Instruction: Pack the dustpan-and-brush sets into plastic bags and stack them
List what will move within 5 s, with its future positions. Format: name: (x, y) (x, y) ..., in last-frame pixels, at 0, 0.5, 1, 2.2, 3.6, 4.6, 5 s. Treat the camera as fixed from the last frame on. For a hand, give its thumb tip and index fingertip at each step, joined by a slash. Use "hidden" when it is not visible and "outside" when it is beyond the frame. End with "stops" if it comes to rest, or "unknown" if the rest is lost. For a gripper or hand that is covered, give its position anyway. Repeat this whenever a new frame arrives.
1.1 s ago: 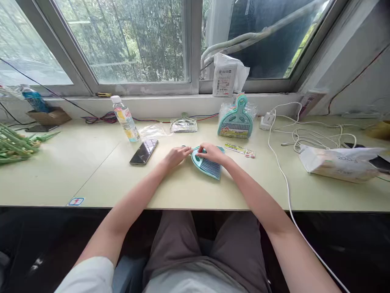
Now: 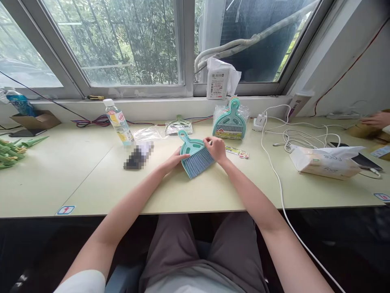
teal dustpan-and-brush set: (194, 155) (189, 148) (189, 149) (188, 151) (187, 144) (190, 142) (195, 139)
colorful paper label card: (236, 152) (230, 151) (236, 159) (191, 157) (192, 150) (195, 148) (200, 144)
clear plastic bag: (149, 133) (149, 133) (149, 133) (149, 133) (149, 133) (147, 134) (167, 151)
left hand: (191, 156)/(192, 146) (182, 149)/(183, 141) (182, 150)/(184, 141) (185, 156)/(185, 146) (174, 142)/(174, 141) (148, 140)/(157, 133) (155, 143)/(164, 143)
right hand: (203, 140)/(202, 145) (225, 151)/(218, 148) (223, 154)/(222, 152) (198, 146)/(198, 147) (193, 148)/(195, 146) (197, 147)/(198, 144) (200, 143)/(203, 142)

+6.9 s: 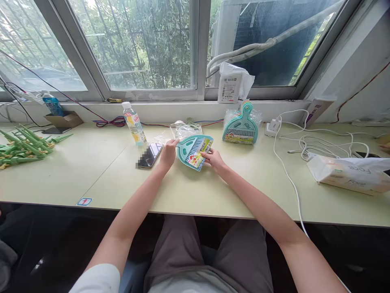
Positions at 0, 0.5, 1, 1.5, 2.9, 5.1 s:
teal dustpan-and-brush set: (194, 151) (198, 145) (201, 141) (200, 141) (201, 144) (185, 147)
colorful paper label card: (200, 155) (203, 150) (206, 147) (207, 147) (206, 153) (190, 153)
clear plastic bag: (178, 136) (179, 130) (188, 132) (194, 132) (202, 139) (186, 147)
left hand: (171, 145)/(179, 139) (174, 137)/(157, 130) (188, 147)/(192, 141) (189, 148)/(192, 143) (196, 159)/(198, 152) unknown
right hand: (201, 153)/(203, 149) (203, 149)/(206, 148) (206, 147)/(209, 145) (206, 146)/(209, 143) (215, 141)/(217, 142) (196, 153)/(196, 150)

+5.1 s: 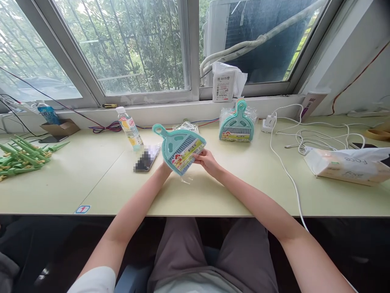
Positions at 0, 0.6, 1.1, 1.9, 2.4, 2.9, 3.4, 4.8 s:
teal dustpan-and-brush set: (181, 149) (194, 139) (197, 136) (196, 137) (194, 139) (187, 139) (191, 144) (200, 140)
colorful paper label card: (187, 155) (197, 147) (200, 145) (200, 145) (198, 147) (190, 146) (195, 151) (201, 148)
clear plastic bag: (182, 149) (194, 140) (197, 137) (196, 138) (194, 140) (187, 140) (192, 145) (200, 141)
right hand: (192, 154)/(192, 151) (201, 147)/(204, 145) (204, 145)/(207, 143) (205, 145)/(206, 143) (205, 144)/(204, 145) (212, 148)/(205, 138) (209, 144)/(209, 147) (212, 144)/(218, 138)

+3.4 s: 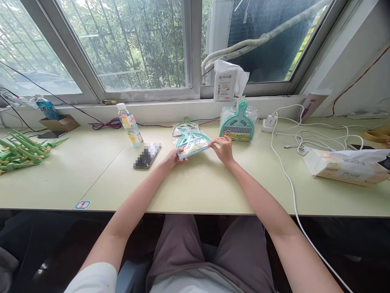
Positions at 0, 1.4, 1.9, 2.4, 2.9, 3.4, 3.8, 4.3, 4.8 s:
teal dustpan-and-brush set: (191, 142) (200, 138) (197, 138) (198, 139) (198, 142) (198, 138) stops
clear plastic bag: (192, 143) (200, 140) (197, 140) (198, 141) (198, 143) (198, 140) stops
left hand: (184, 150)/(187, 148) (192, 154)/(191, 145) (189, 148)/(186, 147) (190, 149)/(186, 146) (187, 148)/(185, 147) (186, 150)/(185, 147) (186, 148)/(184, 145) (187, 152)/(187, 146) (187, 152)/(187, 146)
right hand: (209, 142)/(209, 145) (212, 142)/(218, 137) (209, 143)/(213, 137) (204, 150)/(211, 138) (206, 151)/(208, 141) (208, 150)/(208, 139) (210, 148)/(209, 138) (213, 147)/(212, 140) (214, 147)/(213, 140)

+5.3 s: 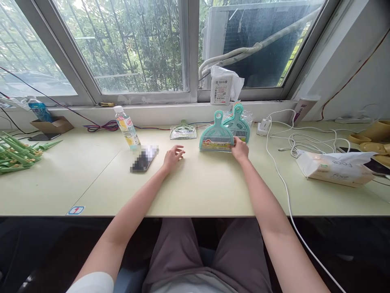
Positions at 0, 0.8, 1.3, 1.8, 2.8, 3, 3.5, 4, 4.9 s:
teal dustpan-and-brush set: (217, 135) (235, 131) stops
colorful paper label card: (216, 145) (233, 140) stops
clear plastic bag: (217, 137) (235, 132) stops
left hand: (184, 151)/(184, 148) (185, 154)/(188, 154) (185, 155)/(188, 155) (185, 156)/(188, 156) (185, 156)/(189, 157) (186, 157)/(189, 158) (186, 157)/(190, 158) stops
right hand: (228, 145)/(229, 139) (247, 143)/(251, 138) (247, 142)/(250, 142) (249, 143)/(250, 143) (249, 143)/(254, 142) (247, 140)/(252, 140) (229, 147)/(229, 145) (229, 148)/(228, 143) (231, 147)/(226, 140)

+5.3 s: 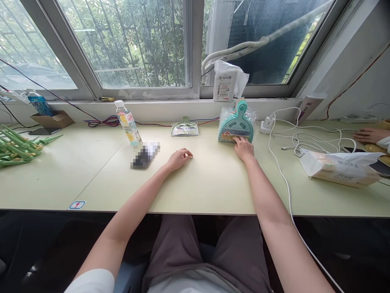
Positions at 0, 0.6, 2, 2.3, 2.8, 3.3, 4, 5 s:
left hand: (190, 157)/(192, 158) (191, 157)/(193, 158) (191, 157)/(193, 158) (191, 157)/(193, 158) (191, 158)/(193, 158) (191, 157)/(193, 158) (188, 155)/(191, 152) (189, 143)/(188, 138)
right hand: (237, 144)/(232, 139) (245, 142)/(242, 141) (235, 145)/(229, 139) (232, 145)/(227, 139) (227, 145)/(221, 138) (227, 145)/(220, 139) (227, 145)/(222, 136) (229, 144)/(222, 135)

